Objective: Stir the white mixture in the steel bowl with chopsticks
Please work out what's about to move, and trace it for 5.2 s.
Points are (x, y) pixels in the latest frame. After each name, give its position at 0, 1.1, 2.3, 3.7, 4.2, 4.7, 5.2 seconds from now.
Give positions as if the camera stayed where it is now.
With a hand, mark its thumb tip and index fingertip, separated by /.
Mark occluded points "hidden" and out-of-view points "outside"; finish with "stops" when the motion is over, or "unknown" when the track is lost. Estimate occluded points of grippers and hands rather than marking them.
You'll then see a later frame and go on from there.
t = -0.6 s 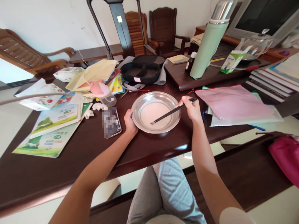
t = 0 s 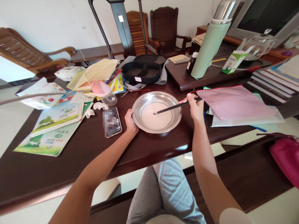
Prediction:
pair of black chopsticks: (178, 106) (173, 108) (171, 109) (180, 106) (179, 108) (175, 109) (171, 110)
right hand: (187, 93)/(185, 105) (182, 96)/(182, 106) (180, 98)/(179, 106) (191, 92)/(186, 104) (190, 92)/(186, 104) (184, 95)/(182, 106) (179, 99)/(178, 107)

